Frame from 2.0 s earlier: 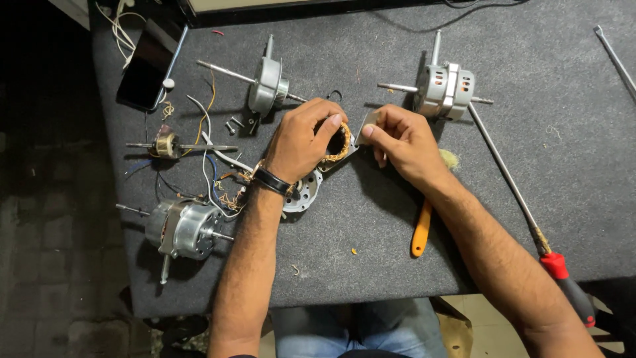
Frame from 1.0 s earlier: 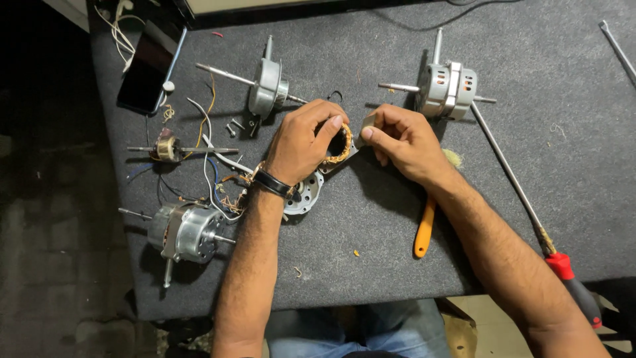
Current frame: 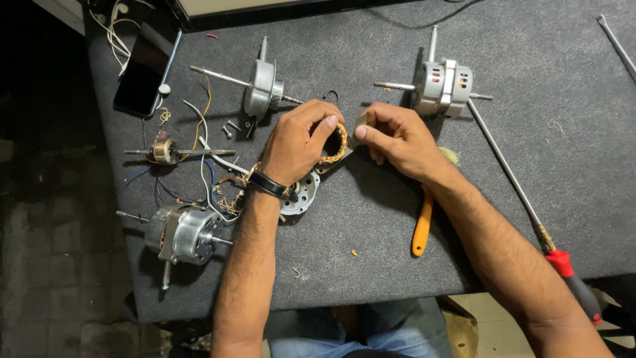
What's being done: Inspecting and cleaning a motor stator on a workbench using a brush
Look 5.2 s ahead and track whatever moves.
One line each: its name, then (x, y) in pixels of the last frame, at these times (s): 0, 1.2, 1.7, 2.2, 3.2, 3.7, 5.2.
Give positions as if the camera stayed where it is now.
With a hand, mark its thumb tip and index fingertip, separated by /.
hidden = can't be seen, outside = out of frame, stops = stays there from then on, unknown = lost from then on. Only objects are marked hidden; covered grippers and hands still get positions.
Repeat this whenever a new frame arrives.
left hand: (336, 115)/(341, 123) (337, 114)/(341, 123) (335, 114)/(342, 121) (331, 112)/(333, 119) (328, 111)/(329, 119) (326, 111)/(330, 119) (318, 108)/(325, 115)

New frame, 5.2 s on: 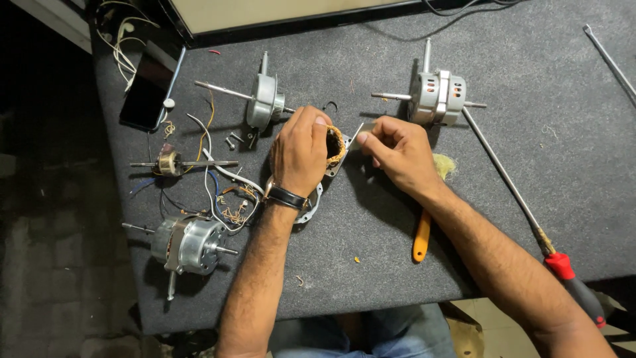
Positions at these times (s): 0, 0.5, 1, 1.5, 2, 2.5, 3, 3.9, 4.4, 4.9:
copper-wound motor stator: (330, 146) (332, 146) (331, 148) (330, 149) (329, 149) (330, 150) (330, 151) (335, 157) (333, 166) (333, 155)
small flat metal blade: (357, 133) (357, 133) (355, 131) (357, 134) (350, 139) (352, 141) (368, 202) (378, 195) stops
orange-handled paintbrush: (425, 214) (425, 214) (425, 214) (425, 214) (425, 214) (425, 214) (425, 214) (446, 231) (494, 283) (422, 226)
left hand: (319, 120)/(326, 126) (320, 119)/(326, 126) (321, 119)/(328, 126) (322, 118)/(329, 127) (325, 118)/(332, 127) (326, 119)/(332, 129) (325, 119)/(331, 127) (334, 130)/(336, 137) (336, 149)/(347, 142) (338, 141)/(346, 136)
right hand: (360, 132)/(367, 144) (360, 133)/(367, 146) (359, 130)/(366, 142) (356, 134)/(363, 143) (353, 135)/(350, 135) (353, 142)/(360, 147) (376, 204)/(383, 200) (447, 281)/(439, 246) (510, 306)/(509, 281) (408, 207)/(403, 198)

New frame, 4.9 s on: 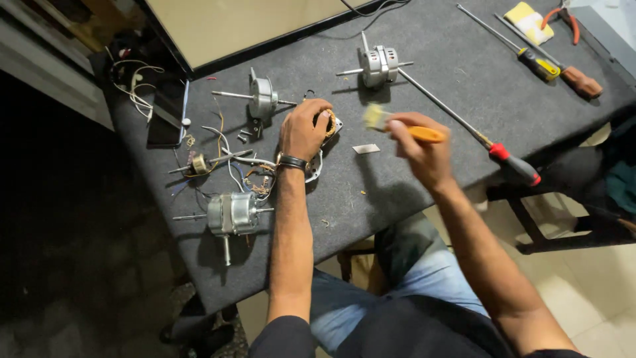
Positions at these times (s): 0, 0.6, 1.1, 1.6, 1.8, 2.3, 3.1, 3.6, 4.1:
orange-handled paintbrush: (402, 126) (369, 135) (408, 115) (425, 130) stops
right hand: (390, 124)/(385, 121) (360, 133)/(355, 142) (403, 109)/(400, 107) (448, 148)/(461, 127) (438, 151)/(441, 142) (439, 151)/(437, 154) (434, 151)/(435, 149) (371, 151)/(376, 143) (384, 159)/(388, 155)

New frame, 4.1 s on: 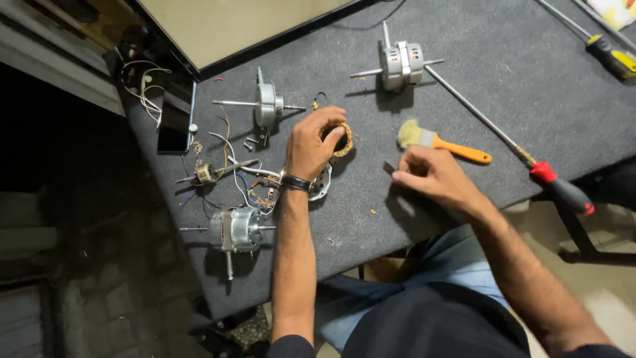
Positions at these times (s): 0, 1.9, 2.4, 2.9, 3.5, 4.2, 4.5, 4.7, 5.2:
copper-wound motor stator: (338, 139) (384, 182) (384, 182) (384, 182) (383, 187) stops
small flat metal blade: (390, 169) (434, 185) (428, 182) (425, 192) (415, 170) (402, 173) (397, 169) stops
left hand: (342, 130)/(345, 121) (169, 279)/(148, 264) unknown
right hand: (395, 179)/(401, 173) (437, 180)/(434, 176) (434, 180)/(433, 178) (427, 191)/(424, 190) (419, 169)/(419, 165) (403, 164)/(407, 156) stops

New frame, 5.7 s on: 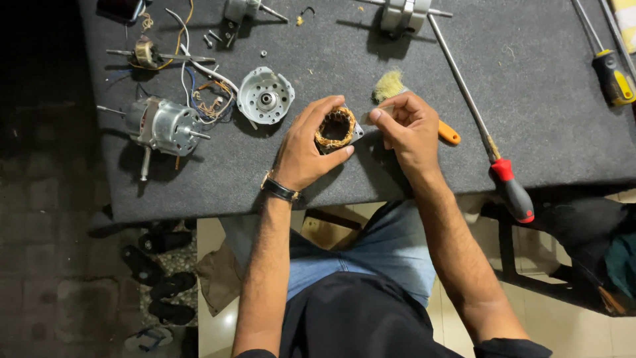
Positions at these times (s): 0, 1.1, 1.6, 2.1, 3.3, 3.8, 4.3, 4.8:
copper-wound motor stator: (337, 128) (336, 132) (331, 121) stops
small flat metal blade: (367, 118) (373, 135) (361, 132) (351, 130) (351, 130) (351, 132) stops
left hand: (353, 152)/(344, 99) (350, 157)/(345, 103) (344, 145)/(338, 110) (337, 142)/(321, 90) stops
right hand: (372, 113)/(379, 108) (379, 136)/(379, 123) (371, 135)/(362, 127) (358, 132)/(354, 123) (359, 134)/(353, 127) (360, 134)/(355, 127) (362, 137)/(357, 130) (361, 138)/(355, 133)

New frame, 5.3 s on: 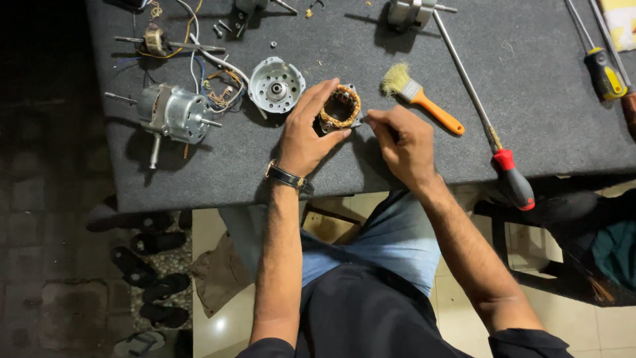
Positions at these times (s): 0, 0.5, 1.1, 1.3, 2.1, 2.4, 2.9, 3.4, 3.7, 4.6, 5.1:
right hand: (373, 120)/(367, 114) (372, 121)/(368, 114) (369, 125)/(364, 119) (370, 124)/(364, 117) (368, 132)/(363, 127) (372, 117)/(366, 113) (370, 121)/(364, 118) stops

